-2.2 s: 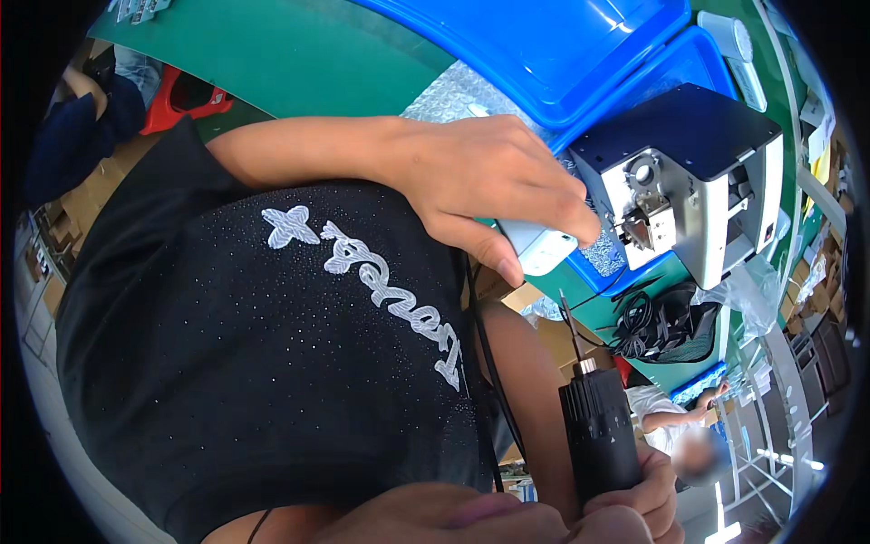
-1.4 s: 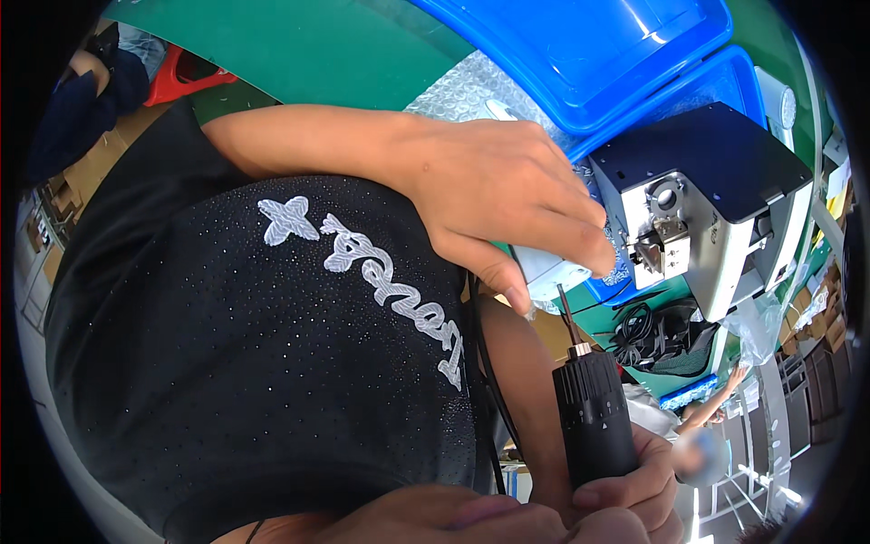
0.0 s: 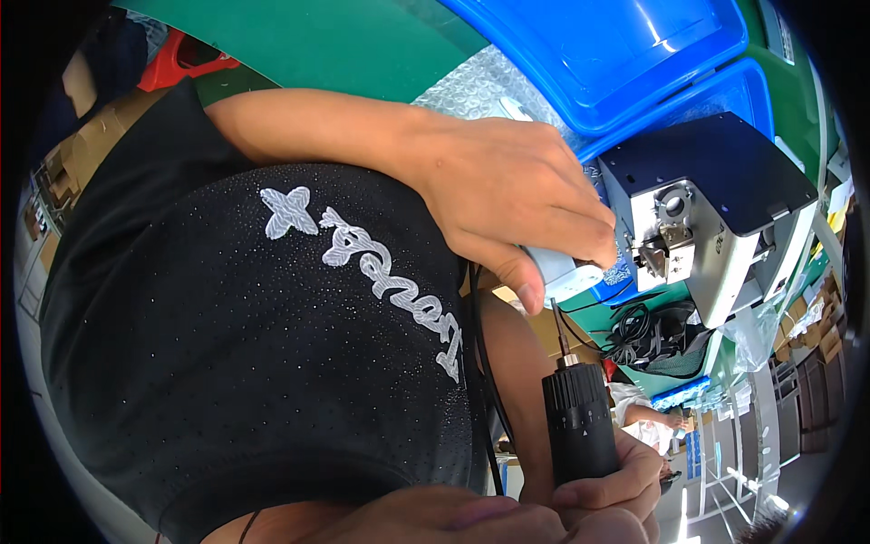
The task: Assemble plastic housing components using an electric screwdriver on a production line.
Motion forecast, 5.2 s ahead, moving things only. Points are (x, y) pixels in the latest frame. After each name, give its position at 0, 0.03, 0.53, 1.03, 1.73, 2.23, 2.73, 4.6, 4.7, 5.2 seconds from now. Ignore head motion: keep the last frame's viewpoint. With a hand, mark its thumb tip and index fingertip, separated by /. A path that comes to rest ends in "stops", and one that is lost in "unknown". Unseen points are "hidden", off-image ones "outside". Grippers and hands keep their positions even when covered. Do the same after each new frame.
black electric screwdriver: (582, 428) (582, 429) (619, 418) hidden hidden hidden (451, 419) (569, 432) (636, 422) (553, 449)
light blue handheld fan housing: (555, 265) (555, 264) (596, 73) hidden (800, 85) stops
light blue handheld fan housing: hidden hidden hidden outside outside (181, 37) (459, 170) (506, 227) (505, 231) (504, 236)
small white plastic end cap: hidden hidden hidden hidden hidden hidden (538, 234) (524, 304) stops
left hand: (516, 320)/(591, 256) (516, 320)/(592, 255) (564, 245)/(663, 183) unknown

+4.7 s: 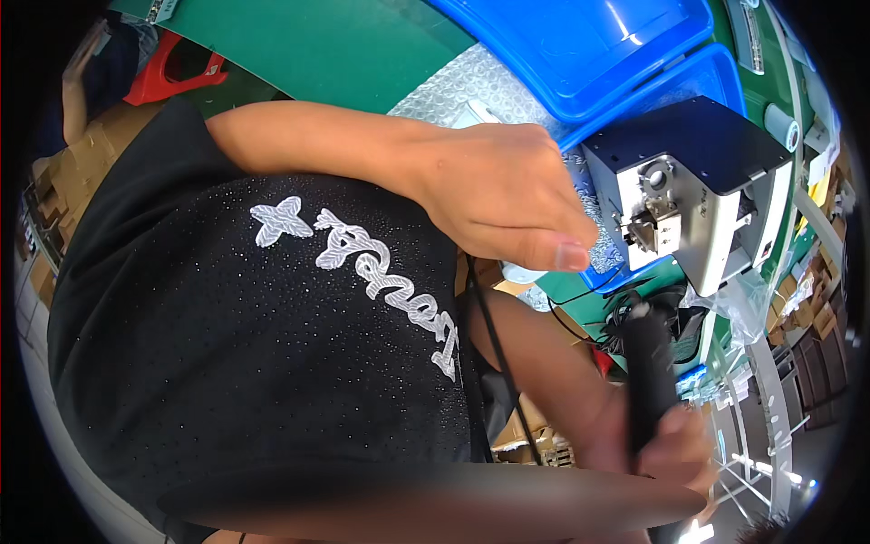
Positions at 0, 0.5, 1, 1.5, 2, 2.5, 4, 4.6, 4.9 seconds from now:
black electric screwdriver: (650, 381) (575, 413) (567, 398) (553, 400) outside hidden (680, 404) (661, 397) (600, 250)
light blue handheld fan housing: (503, 204) (503, 209) (497, 189) (474, 123) hidden hidden hidden hidden hidden
light blue handheld fan housing: hidden hidden (175, 18) (175, 18) (175, 18) (175, 18) (542, 221) (541, 236) (520, 174)
small white plastic end cap: hidden hidden hidden hidden hidden hidden (543, 235) (557, 252) (560, 248)
left hand: (564, 263)/(531, 235) (566, 258)/(531, 230) (572, 271)/(537, 239) (564, 259)/(519, 205) unknown
right hand: (665, 532)/(692, 472) outside (655, 456)/(602, 452) outside unknown

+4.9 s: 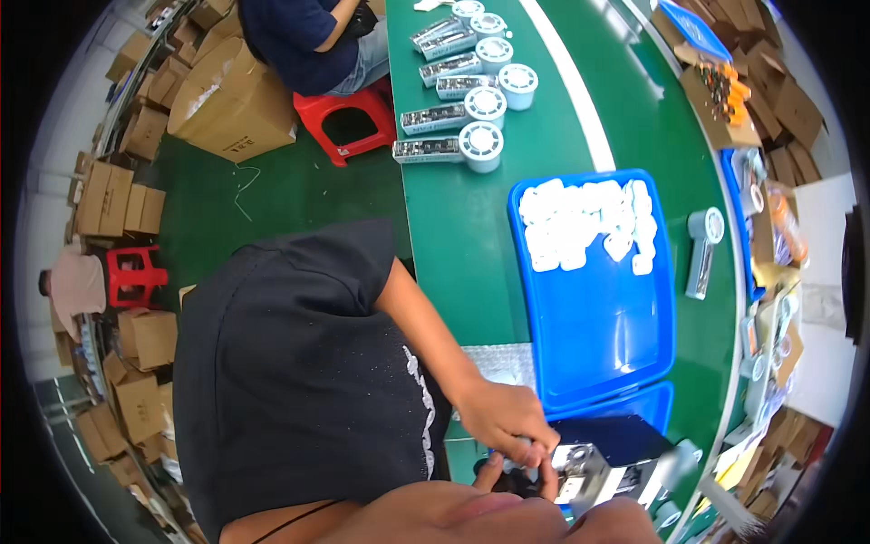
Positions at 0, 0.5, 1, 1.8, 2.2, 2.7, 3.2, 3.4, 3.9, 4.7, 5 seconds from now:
black electric screwdriver: (519, 483) (522, 497) (529, 497) outside outside outside outside (585, 535) outside (531, 489) (514, 522)
light blue handheld fan housing: (514, 415) (515, 445) (499, 441) (502, 453) (498, 459) (493, 459) (502, 454) (500, 453) (498, 458) (504, 448) (533, 359)
left hand: (532, 467)/(524, 457) (500, 466)/(524, 460) (492, 466)/(516, 462) (523, 458)/(521, 468) (521, 466)/(517, 472) (514, 469)/(510, 470) (487, 481)/(516, 466) (476, 483)/(520, 464) (471, 483)/(518, 465) (477, 485)/(516, 469) (491, 452)/(543, 438)
right hand: (490, 475)/(528, 483) (509, 464)/(537, 479) (530, 460)/(545, 484) outside outside outside outside outside outside outside outside

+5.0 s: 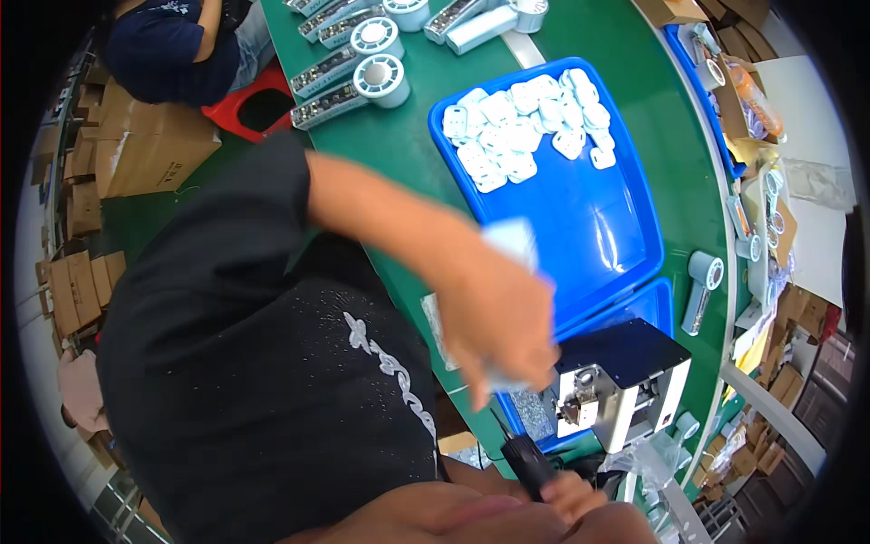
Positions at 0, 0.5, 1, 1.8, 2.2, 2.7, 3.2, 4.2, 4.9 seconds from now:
black electric screwdriver: (533, 469) (546, 406) (520, 126) (548, 409) (567, 453) (542, 486) (540, 491) (536, 501) (536, 489)
light blue handheld fan housing: (510, 292) (671, 123) (710, 337) stops
light blue handheld fan housing: (351, 92) (351, 92) (351, 92) (486, 340) (506, 379) (504, 396) (506, 410) (510, 410) (514, 411)
small white plastic end cap: hidden hidden hidden (488, 379) (521, 394) (521, 407) (524, 414) stops
left hand: (488, 405)/(541, 376) (668, 163)/(697, 152) (359, 62)/(355, 15) (426, 413)/(527, 330) (508, 412)/(538, 384) (494, 429)/(539, 397) (501, 436)/(538, 402) stops
right hand: (573, 535)/(582, 515) (536, 364)/(568, 379) (517, 154)/(555, 115) (506, 373)/(553, 366) (542, 470)/(577, 433) outside/(614, 532) unknown

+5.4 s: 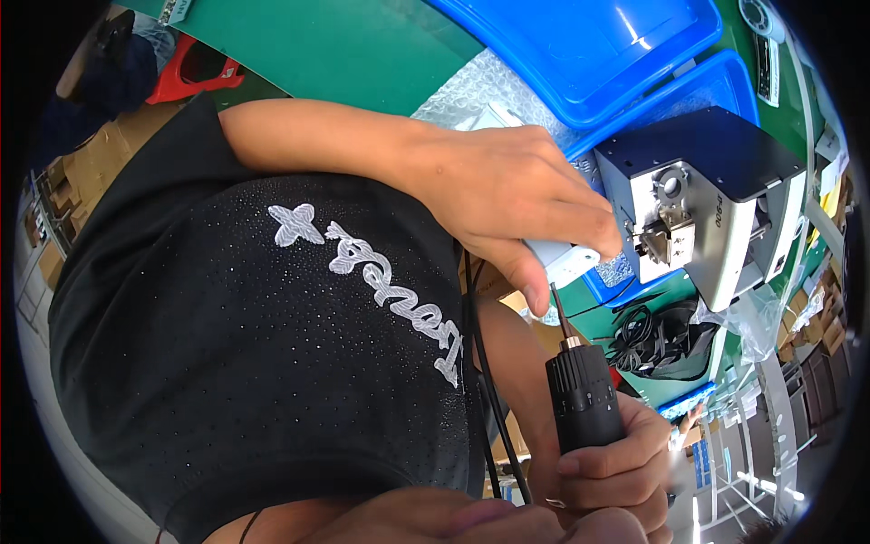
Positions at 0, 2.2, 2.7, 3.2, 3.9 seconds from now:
light blue handheld fan housing: (174, 11) (290, 40) (434, 63) hidden hidden
left hand: (517, 326)/(597, 249) (307, 90)/outside (512, 190)/(539, 166) (558, 139)/(557, 133) (591, 131)/(580, 136)

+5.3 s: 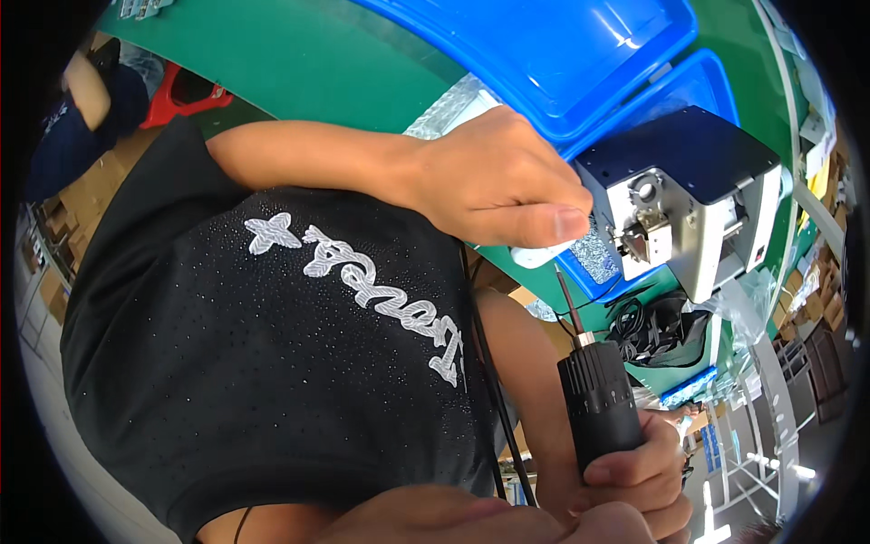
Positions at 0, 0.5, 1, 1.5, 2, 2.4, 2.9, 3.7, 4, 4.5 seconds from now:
black electric screwdriver: (601, 411) (594, 383) (701, 373) (578, 423) (575, 420) (574, 397) (586, 348) outside outside (585, 66)
light blue handheld fan housing: (523, 245) (499, 182) (507, 195) (502, 192) (507, 195) (507, 191) (429, 94) hidden hidden hidden
light blue handheld fan housing: outside outside outside outside outside outside outside outside outside (197, 6)
small white plastic end cap: (541, 254) (538, 262) (536, 269) (536, 269) (533, 274) hidden hidden hidden hidden hidden
small white plastic end cap: hidden hidden hidden hidden hidden hidden hidden hidden outside (463, 128)
left hand: (562, 227)/(542, 221) (563, 250)/(542, 232) (562, 241)/(543, 231) (568, 249)/(543, 234) (568, 259)/(542, 235) (566, 269)/(542, 235) (547, 244)/(515, 181) unknown
right hand: outside (662, 529)/(632, 513) (676, 485)/(739, 377) outside outside outside/(601, 536) outside/(660, 515) outside outside (392, 49)/outside

